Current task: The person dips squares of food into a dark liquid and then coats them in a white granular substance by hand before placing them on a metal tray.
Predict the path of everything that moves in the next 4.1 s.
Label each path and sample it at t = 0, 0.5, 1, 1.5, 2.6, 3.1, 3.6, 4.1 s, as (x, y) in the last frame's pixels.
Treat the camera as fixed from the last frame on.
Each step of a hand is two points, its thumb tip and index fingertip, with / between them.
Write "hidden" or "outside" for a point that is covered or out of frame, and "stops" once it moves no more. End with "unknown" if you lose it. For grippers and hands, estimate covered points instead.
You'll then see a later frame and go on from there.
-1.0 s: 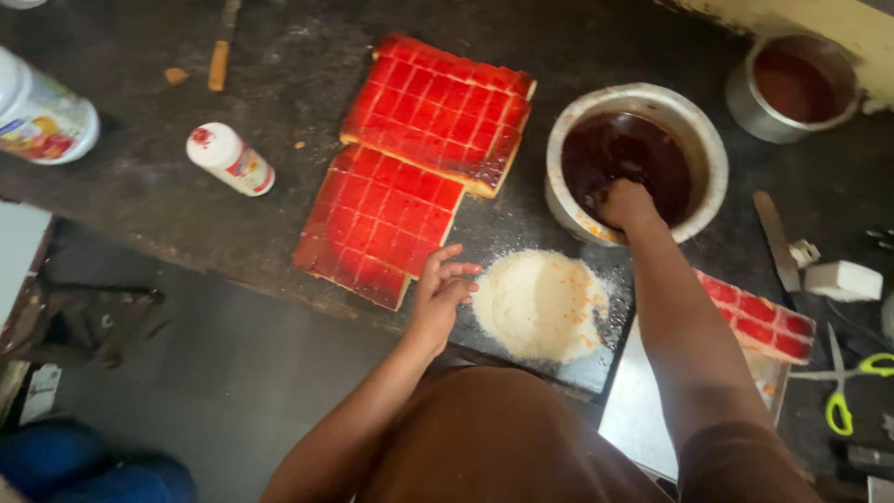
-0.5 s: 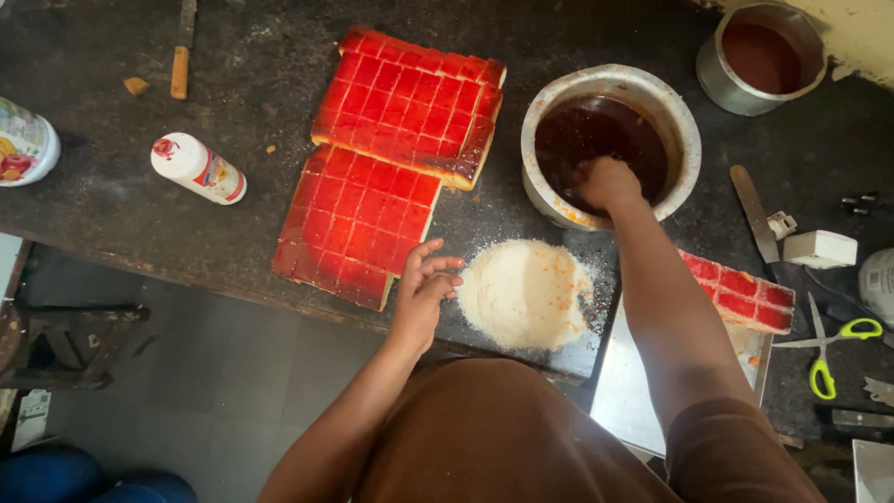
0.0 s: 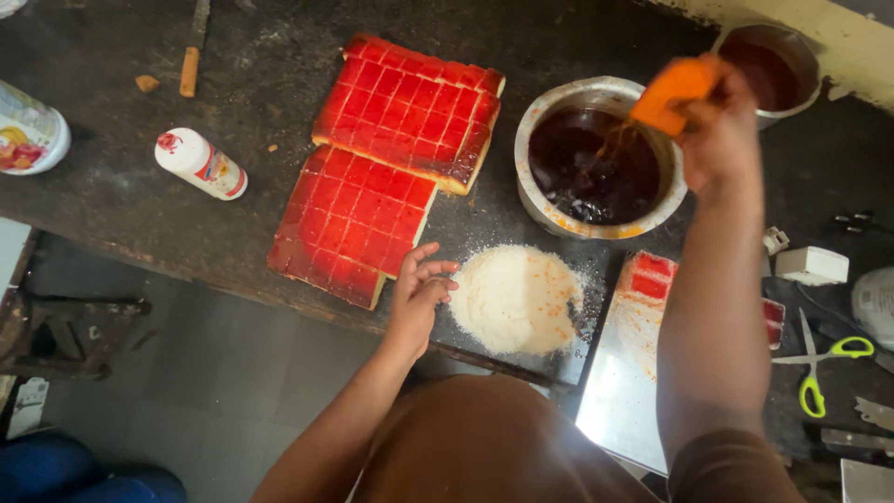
red-topped sponge cake square: (673, 95) (708, 74) (667, 91) (560, 242) (561, 250) (638, 253) (665, 253) (714, 203)
left hand: (442, 283)/(435, 245) (448, 276)/(441, 237) (452, 273)/(444, 236) (452, 271)/(445, 230) (464, 278)/(461, 242) (491, 269)/(489, 231) (506, 262)/(511, 223) (509, 258)/(515, 220)
right hand: (678, 101)/(695, 61) (676, 84)/(721, 48) (675, 82)/(677, 67) (555, 249)/(575, 225) (563, 258)/(588, 228) (640, 270)/(630, 244) (642, 274)/(703, 253) (676, 220)/(727, 218)

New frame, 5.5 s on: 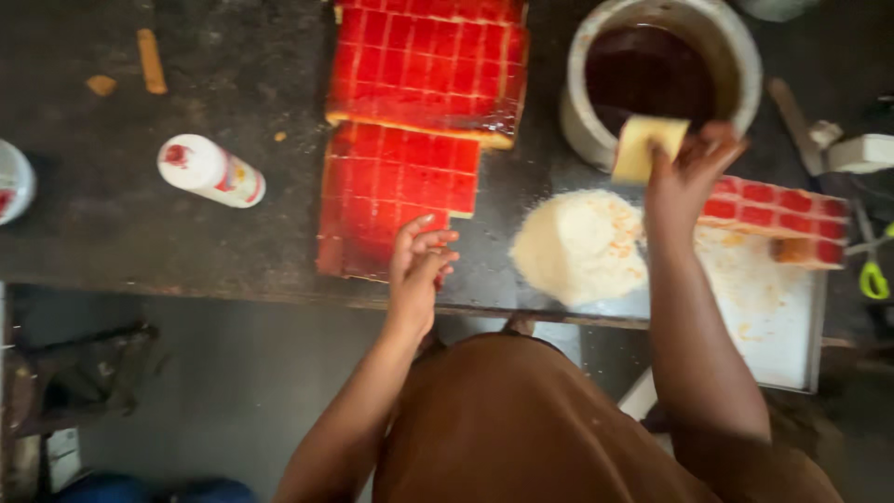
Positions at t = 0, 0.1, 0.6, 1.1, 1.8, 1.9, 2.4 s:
red-topped sponge cake square: (648, 148) (695, 111) hidden hidden hidden (632, 123) (640, 119)
left hand: (440, 251)/(429, 220) (447, 250)/(438, 218) (458, 252)/(450, 219) (471, 250)/(461, 215) (473, 247)/(463, 213) stops
right hand: (649, 147)/(699, 129) (673, 114)/(716, 98) (616, 140)/(623, 129) (608, 144)/(617, 133) (616, 129)/(626, 129) (620, 126)/(629, 127) (629, 131)/(650, 120)

